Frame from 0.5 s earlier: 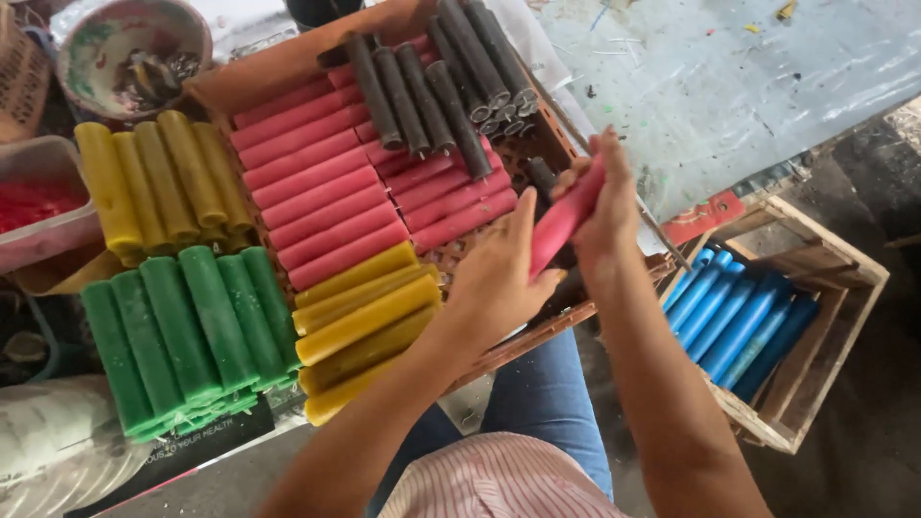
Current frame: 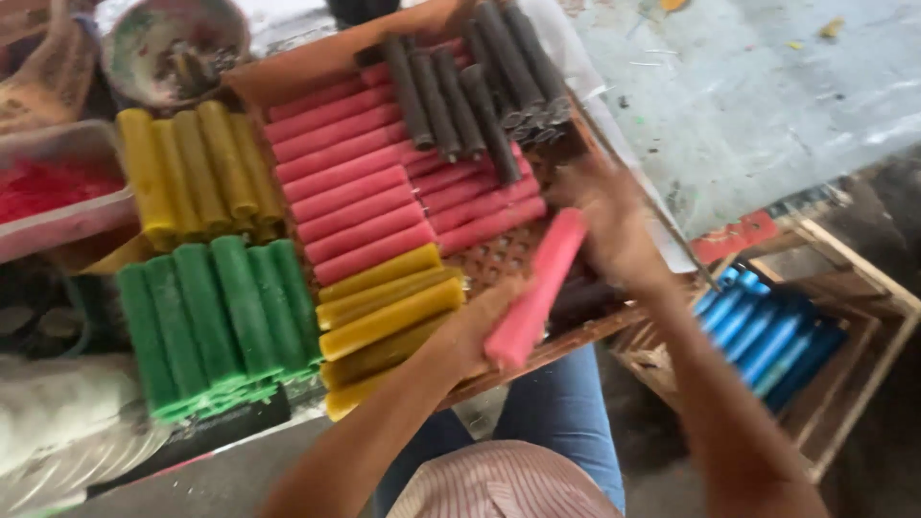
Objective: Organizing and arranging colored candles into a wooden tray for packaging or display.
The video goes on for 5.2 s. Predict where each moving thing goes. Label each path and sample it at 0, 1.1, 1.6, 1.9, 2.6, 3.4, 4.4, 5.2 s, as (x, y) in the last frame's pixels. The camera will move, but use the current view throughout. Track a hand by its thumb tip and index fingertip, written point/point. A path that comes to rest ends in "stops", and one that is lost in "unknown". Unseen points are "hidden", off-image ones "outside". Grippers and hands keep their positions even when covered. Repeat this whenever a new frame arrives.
pink candle: (537, 288) (340, 96) (316, 101) stops
pink candle: (492, 226) (492, 226) (492, 226) (492, 226) (492, 226) (492, 226) (515, 221) (535, 243)
black candle: (583, 202) (583, 202) (590, 210) (594, 216) (531, 268) (534, 285) stops
black candle: hidden (572, 226) (572, 226) (572, 226) (572, 226) (551, 211) (607, 227) (607, 227)
left hand: (530, 272)/(537, 294) (306, 117)/(317, 89) (456, 190)/(460, 180) (508, 233)/(505, 232) (495, 254)/(502, 242) (510, 285)/(510, 290) (516, 235)/(499, 232) (482, 252)/(494, 278)
right hand: (581, 195)/(587, 171) (586, 259)/(583, 251) (620, 262)/(608, 240) (604, 226)/(622, 210) (553, 274)/(543, 259) (541, 242)/(558, 219) (588, 268)/(580, 245) (491, 295)/(472, 253)

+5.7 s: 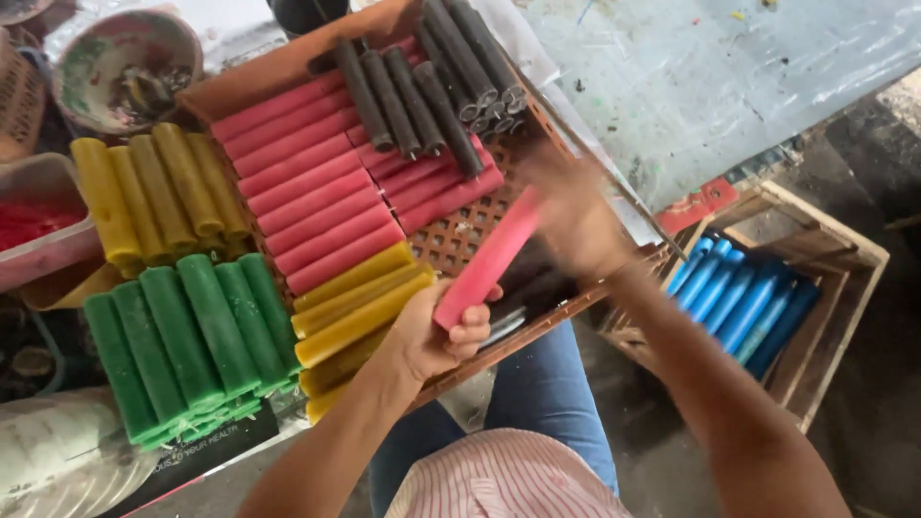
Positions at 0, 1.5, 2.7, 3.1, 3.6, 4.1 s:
pink candle: (489, 259) (543, 175) (297, 132) (228, 68) (244, 69) (259, 54)
left hand: (458, 273)/(476, 300) (536, 246)/(517, 222) (374, 152)/(394, 169) (234, 101)/(241, 96) (253, 112)/(236, 101) (278, 105)/(251, 79)
right hand: (519, 217)/(524, 199) (647, 143)/(636, 113) (567, 227)/(598, 171) (564, 264)/(566, 235) (558, 253)/(553, 240) (556, 256)/(550, 242)

